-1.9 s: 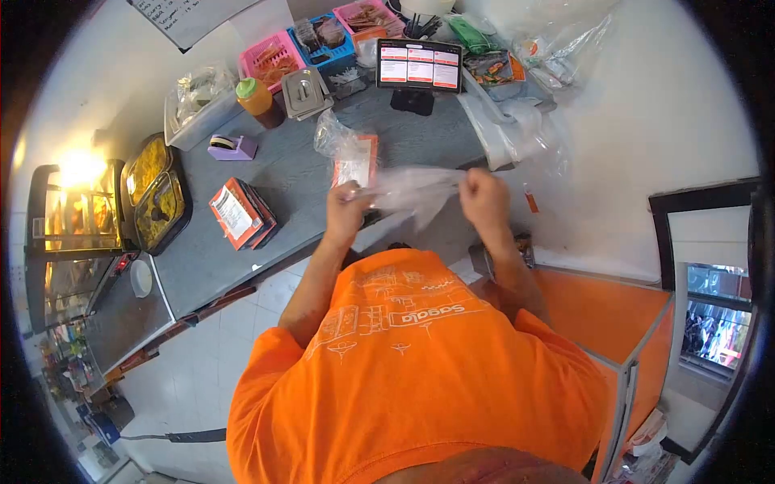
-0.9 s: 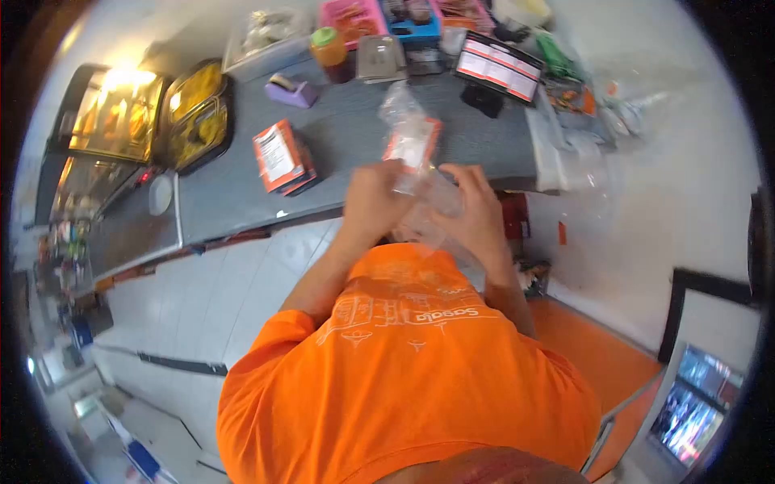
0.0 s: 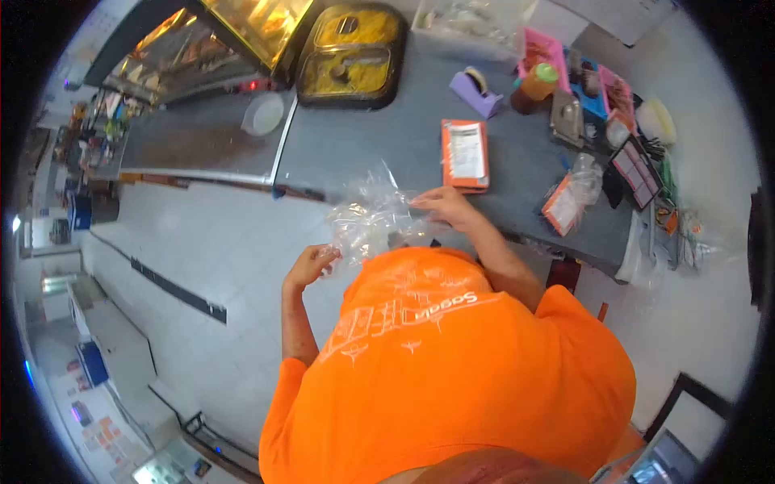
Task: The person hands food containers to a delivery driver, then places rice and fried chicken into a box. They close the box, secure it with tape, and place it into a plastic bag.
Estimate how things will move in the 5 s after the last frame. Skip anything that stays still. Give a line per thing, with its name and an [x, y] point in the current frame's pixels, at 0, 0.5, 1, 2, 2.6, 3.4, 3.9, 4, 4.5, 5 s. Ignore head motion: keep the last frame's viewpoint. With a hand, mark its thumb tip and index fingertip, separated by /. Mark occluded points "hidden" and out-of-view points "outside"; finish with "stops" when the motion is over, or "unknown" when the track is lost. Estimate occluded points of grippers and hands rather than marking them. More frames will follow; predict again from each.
clear plastic bag: [373, 218] [355, 190] [369, 161] [376, 144] [373, 142] [382, 159] [365, 139] [354, 145] [348, 137] [364, 139]
stack of orange and navy food boxes: [465, 155] [465, 155] [465, 155] [465, 155] [458, 140] [380, 157] [357, 137] [352, 141] [346, 138] [359, 159]
left hand: [335, 254]/[338, 259] [302, 206]/[304, 194] [319, 166]/[333, 169] [367, 168]/[364, 154] [441, 135]/[433, 129] [340, 165]/[338, 174] [324, 172]/[331, 175] [313, 168]/[327, 170] [291, 127]/[285, 123] [363, 160]/[362, 145]
right hand: [418, 201]/[413, 205] [411, 167]/[404, 169] [382, 194]/[370, 174] [402, 123]/[399, 110] [479, 134]/[461, 138] [415, 123]/[418, 133] [396, 78]/[394, 84] [386, 91]/[391, 97] [377, 85]/[379, 91] [364, 176]/[359, 148]

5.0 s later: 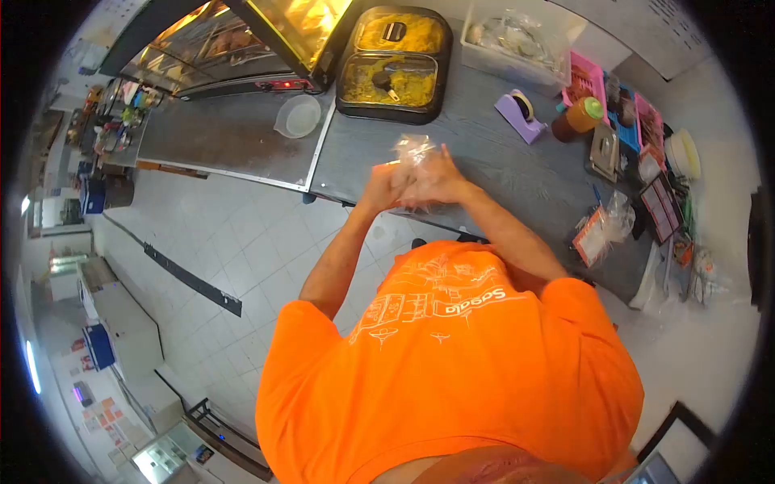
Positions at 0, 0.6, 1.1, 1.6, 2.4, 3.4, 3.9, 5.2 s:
clear plastic bag: [414, 163] [481, 205] [620, 212] [629, 190] [540, 204] [544, 202] [539, 203] [560, 215]
stack of orange and navy food boxes: [409, 184] [494, 213] [623, 233] [635, 200] [549, 212] [552, 212] [548, 213] [564, 217]
left hand: [414, 187]/[411, 169] [494, 201]/[493, 188] [636, 161]/[631, 166] [648, 180]/[645, 162] [555, 190]/[535, 199] [560, 193]/[543, 200] [555, 194]/[537, 199] [556, 211]/[557, 202]
right hand: [414, 204]/[409, 172] [462, 188]/[465, 172] [604, 261]/[624, 264] [650, 194]/[632, 188] [660, 177]/[661, 178] [648, 222]/[650, 224] [646, 220]/[648, 221] [577, 200]/[574, 199]

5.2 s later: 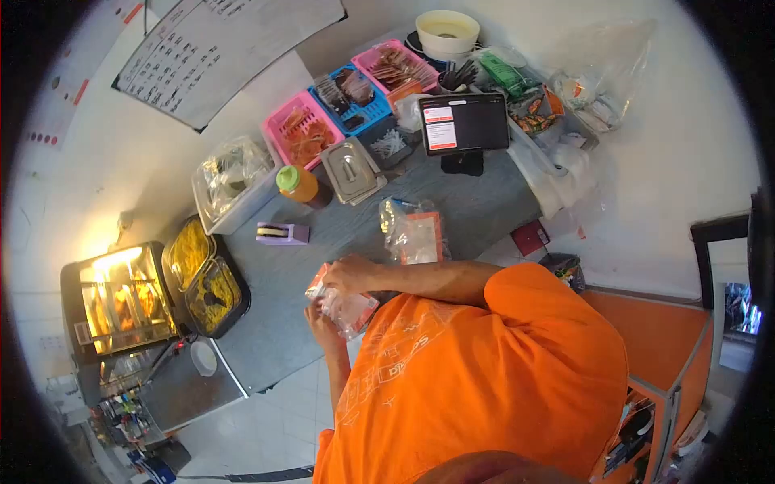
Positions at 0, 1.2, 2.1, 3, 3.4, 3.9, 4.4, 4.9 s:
clear plastic bag: [341, 302] [325, 302] [339, 302] hidden hidden hidden hidden hidden
left hand: [332, 307]/[326, 299] [334, 307]/[342, 305] [346, 315]/[337, 302] [648, 473]/[683, 461] unknown
right hand: [329, 288]/[332, 284] [333, 296]/[337, 295] [341, 282]/[340, 269] [627, 365]/[630, 363] [683, 397]/[686, 401] [682, 397]/[681, 397] unknown

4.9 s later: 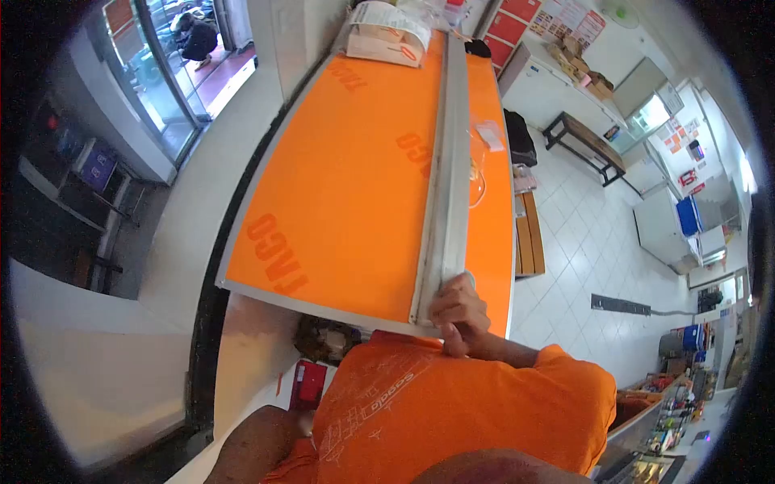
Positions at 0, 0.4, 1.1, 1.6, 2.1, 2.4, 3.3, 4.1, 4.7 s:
right hand: [442, 321]/[440, 320] [442, 327]/[448, 327] [481, 215]/[480, 212] [562, 136]/[558, 131] [513, 143]/[508, 148] [435, 180]/[427, 193] [163, 78]/[155, 125] outside outside

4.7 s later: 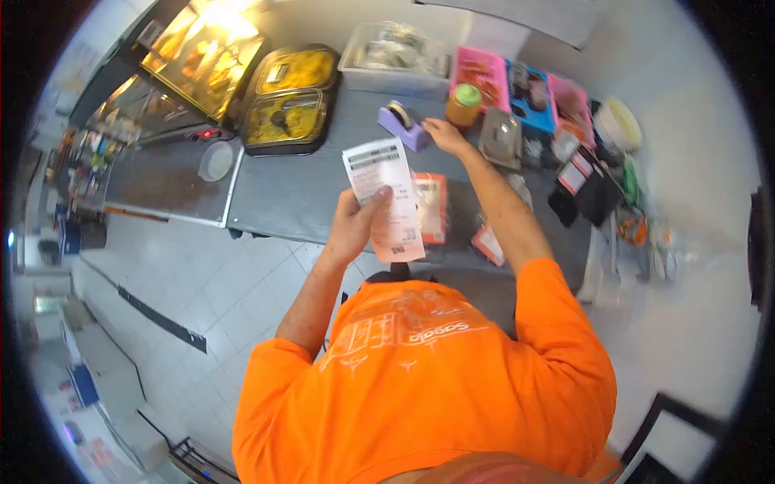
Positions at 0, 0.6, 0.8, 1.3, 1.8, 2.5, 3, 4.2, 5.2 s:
white paper receipt: [385, 200] [375, 184] [404, 171] [433, 201] [435, 208] [430, 213] [431, 211] [440, 202] [440, 202]
white paper receipt: hidden [344, 173] [372, 156] [417, 222] [422, 237] [415, 246] [405, 262] [419, 188] [340, 169]
left hand: [387, 190]/[397, 189] [375, 179]/[381, 179] [405, 167]/[406, 164] [427, 221]/[422, 221] [431, 235]/[427, 231] [427, 242]/[421, 235] [415, 245]/[410, 234] [422, 186]/[413, 174] [332, 168]/[347, 161]
right hand: [422, 124]/[423, 123] [429, 148]/[430, 148] [437, 134]/[432, 137] [438, 159]/[434, 162] [424, 140]/[432, 130] [439, 150]/[440, 153] [430, 248]/[434, 256] [439, 128]/[428, 131] [434, 145]/[436, 150]

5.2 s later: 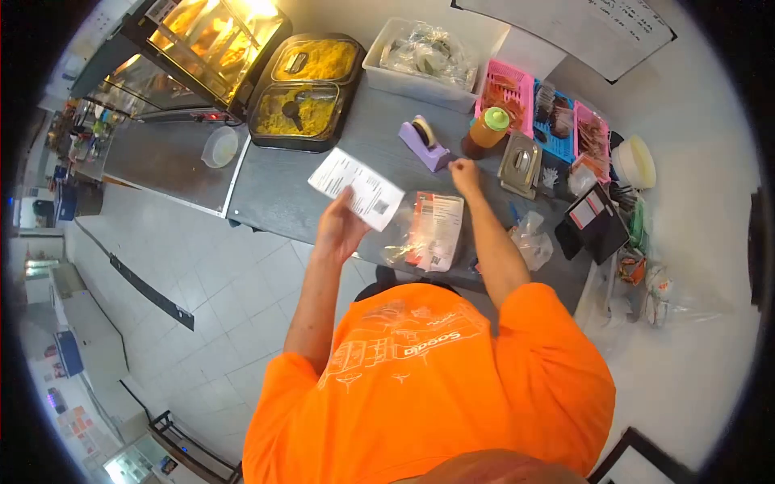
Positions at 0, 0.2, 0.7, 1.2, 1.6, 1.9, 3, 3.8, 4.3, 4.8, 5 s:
clear plastic bag: [421, 234] [421, 234] [421, 234] [421, 234] [421, 234] [440, 242] outside hidden hidden hidden hidden
stack of orange and navy food boxes: [436, 230] [436, 230] [436, 230] [436, 230] [436, 230] [441, 238] outside hidden hidden hidden hidden
single orange food box in tied bag: [528, 244] [528, 244] [528, 244] [528, 244] [535, 301] [545, 317] outside hidden hidden hidden hidden
white paper receipt: [446, 232] [446, 232] [446, 232] [446, 232] [446, 232] [449, 241] outside hidden hidden hidden hidden
white paper receipt: [356, 189] [393, 166] [571, 285] [506, 264] [500, 279] [520, 284] hidden hidden hidden hidden hidden
left hand: [348, 188]/[364, 179] [395, 171]/[408, 163] [590, 251]/[589, 254] [525, 236]/[515, 231] [518, 251]/[516, 233] [442, 260]/[447, 215] outside [387, 386]/[391, 374] [168, 275]/[176, 268] [174, 318]/[180, 321] [164, 318]/[171, 320]
right hand: [452, 163]/[453, 169] [461, 202]/[458, 208] [540, 311]/[535, 310] [487, 291]/[482, 295] [499, 303]/[510, 303] [505, 287]/[519, 282] outside [440, 386]/[447, 376] [266, 260]/[270, 256] [113, 212]/[116, 210] [94, 214]/[96, 213]

